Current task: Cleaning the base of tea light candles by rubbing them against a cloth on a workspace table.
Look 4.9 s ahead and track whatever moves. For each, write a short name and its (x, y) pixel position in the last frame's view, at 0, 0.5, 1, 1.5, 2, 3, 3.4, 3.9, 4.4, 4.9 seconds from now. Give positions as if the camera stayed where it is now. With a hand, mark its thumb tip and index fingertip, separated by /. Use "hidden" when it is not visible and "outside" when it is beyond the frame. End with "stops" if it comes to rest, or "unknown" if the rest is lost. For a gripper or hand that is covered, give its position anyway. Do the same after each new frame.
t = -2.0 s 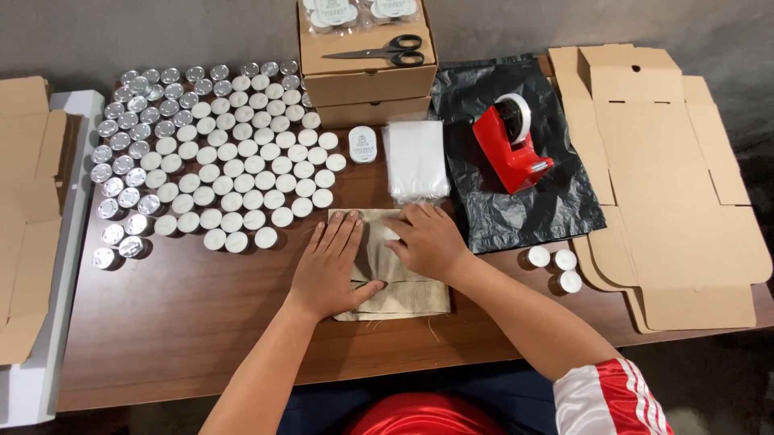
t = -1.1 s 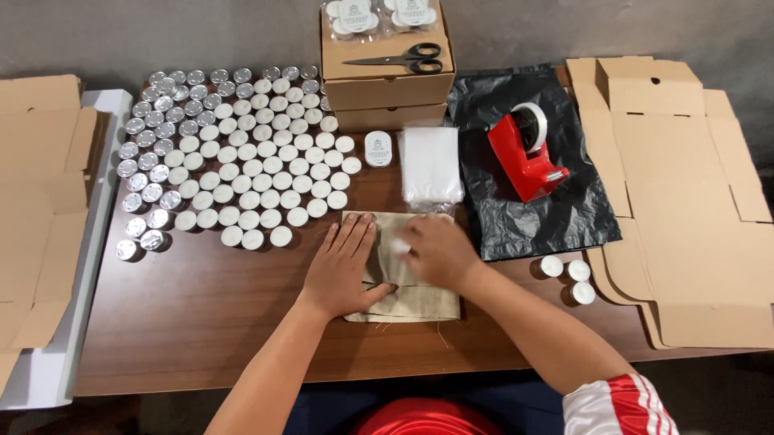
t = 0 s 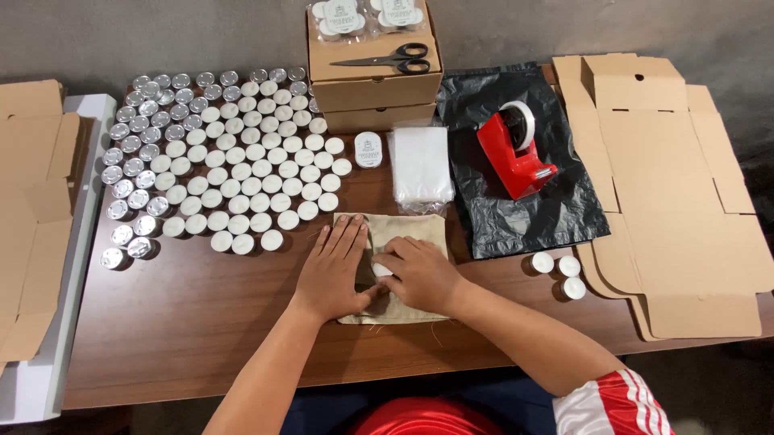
white tea light candle in metal cup: (383, 268) (402, 229) (435, 227) (428, 242) (420, 252) (387, 257) (387, 242) (386, 247) (385, 238) (390, 238)
right hand: (377, 279)/(377, 260) (395, 234)/(395, 215) (452, 227)/(422, 212) (441, 249)/(418, 223) (432, 261)/(416, 232) (386, 264)/(380, 243) (388, 251)/(381, 230) (381, 259)/(383, 239) (383, 248)/(382, 227) (387, 236)/(383, 228)

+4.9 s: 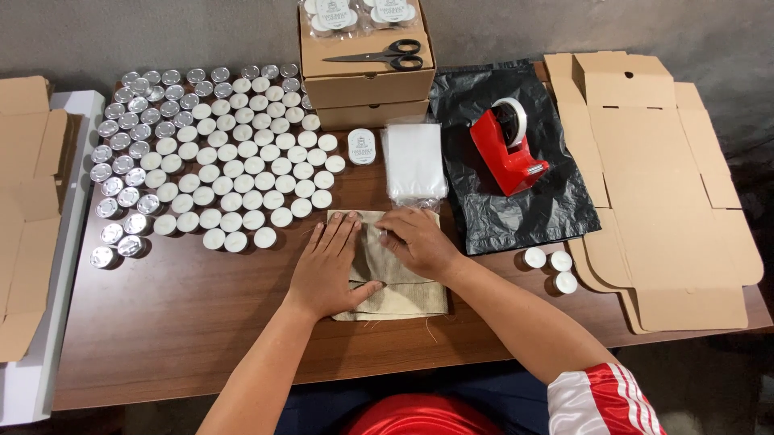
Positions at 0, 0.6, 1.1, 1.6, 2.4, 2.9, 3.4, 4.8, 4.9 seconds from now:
right hand: (381, 233)/(377, 225) (379, 234)/(378, 225) (386, 231)/(379, 222) (377, 249)/(377, 236) (383, 235)/(380, 229) (381, 245)/(378, 234) (380, 254)/(386, 239) (379, 247)/(385, 232) (379, 252)/(388, 246)

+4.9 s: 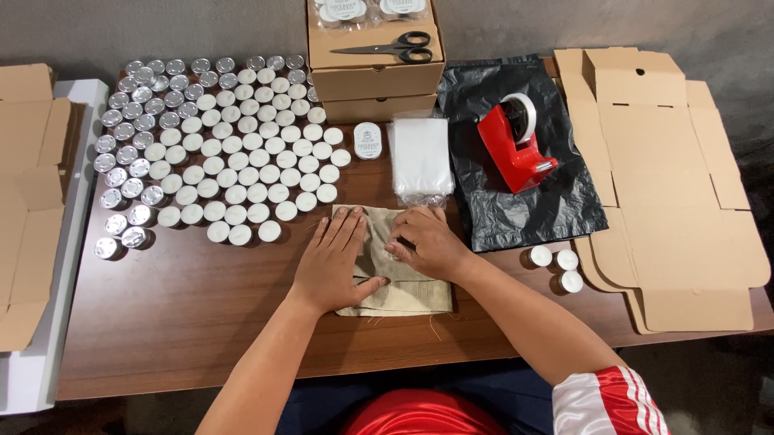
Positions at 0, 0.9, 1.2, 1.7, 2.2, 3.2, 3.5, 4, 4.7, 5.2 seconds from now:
white tea light candle in metal cup: (393, 243) (394, 235) (391, 240) (392, 237) (393, 236) (395, 230) (386, 246) (449, 258) (536, 275) (536, 275)
left hand: (383, 284)/(364, 221) (385, 284)/(364, 220) (385, 285)/(364, 221) (384, 285)/(364, 222) (383, 285)/(364, 221) (384, 285)/(364, 221) (384, 287)/(366, 221) (384, 285)/(365, 223) (386, 285)/(364, 221) (344, 240)/(330, 212)
right hand: (384, 248)/(393, 242) (391, 235)/(391, 227) (383, 253)/(387, 236) (385, 249)/(389, 229) (385, 252)/(389, 227) (391, 234)/(388, 215) (386, 264)/(384, 248) (529, 296)/(527, 273) (516, 287)/(541, 254) (518, 291)/(557, 263)

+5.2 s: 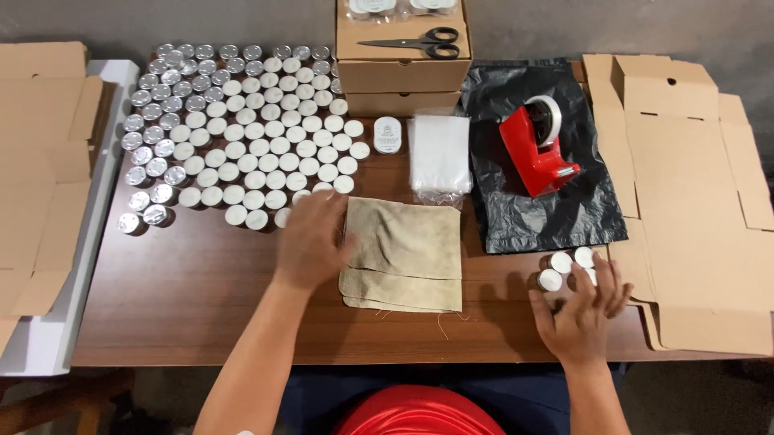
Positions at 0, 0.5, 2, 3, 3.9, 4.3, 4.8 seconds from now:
white tea light candle in metal cup: (283, 219) (295, 218) (399, 247) (417, 216) (412, 217) stops
left hand: (360, 228)/(348, 199) (298, 228)/(296, 227) (400, 275)/(395, 204) (407, 275)/(395, 201) stops
right hand: (531, 292)/(574, 267) (543, 289)/(583, 275) (393, 258)/(388, 242) (410, 226)/(409, 211) (403, 230)/(402, 211) (401, 235)/(402, 212) (402, 237)/(402, 215)

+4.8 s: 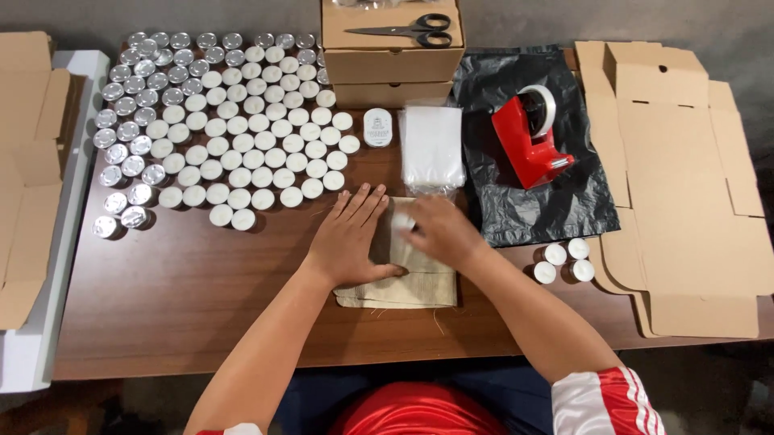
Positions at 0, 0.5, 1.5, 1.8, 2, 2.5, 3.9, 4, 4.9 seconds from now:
white tea light candle in metal cup: (403, 220) (388, 247) (395, 237) (401, 229) (395, 231) (397, 224) (394, 221) (393, 227) (396, 228)
right hand: (394, 235)/(394, 212) (384, 258)/(379, 240) (389, 246)/(394, 230) (400, 221)/(396, 219) (387, 243)/(389, 218) (394, 227)/(394, 214) (390, 230)/(392, 210) (387, 239)/(392, 219) (395, 222)/(395, 217)

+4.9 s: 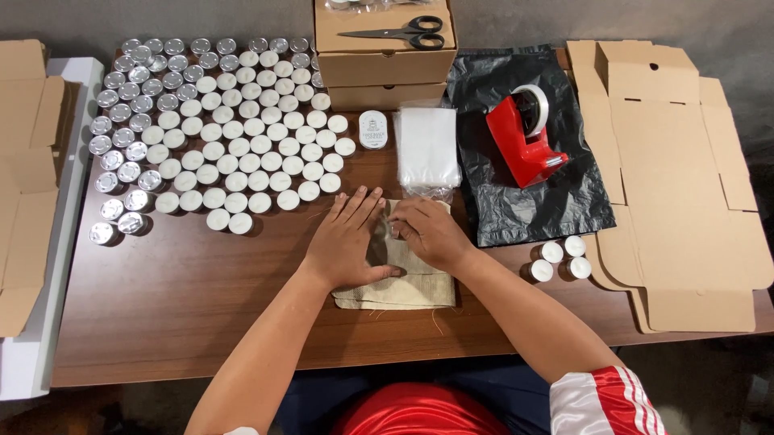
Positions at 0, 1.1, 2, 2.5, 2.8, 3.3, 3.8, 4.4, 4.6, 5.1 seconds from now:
white tea light candle in metal cup: (394, 230) (394, 227) (392, 228) (390, 224) (393, 236) (387, 236) (399, 231) (409, 247) (427, 254) (502, 257)
right hand: (393, 224)/(393, 219) (391, 230)/(387, 216) (389, 238)/(390, 214) (384, 240)/(387, 211) (392, 238)/(395, 229) (384, 246)/(382, 226) (390, 242)/(390, 223) (401, 259)/(407, 243) (416, 269)/(425, 250) (494, 266)/(497, 242)

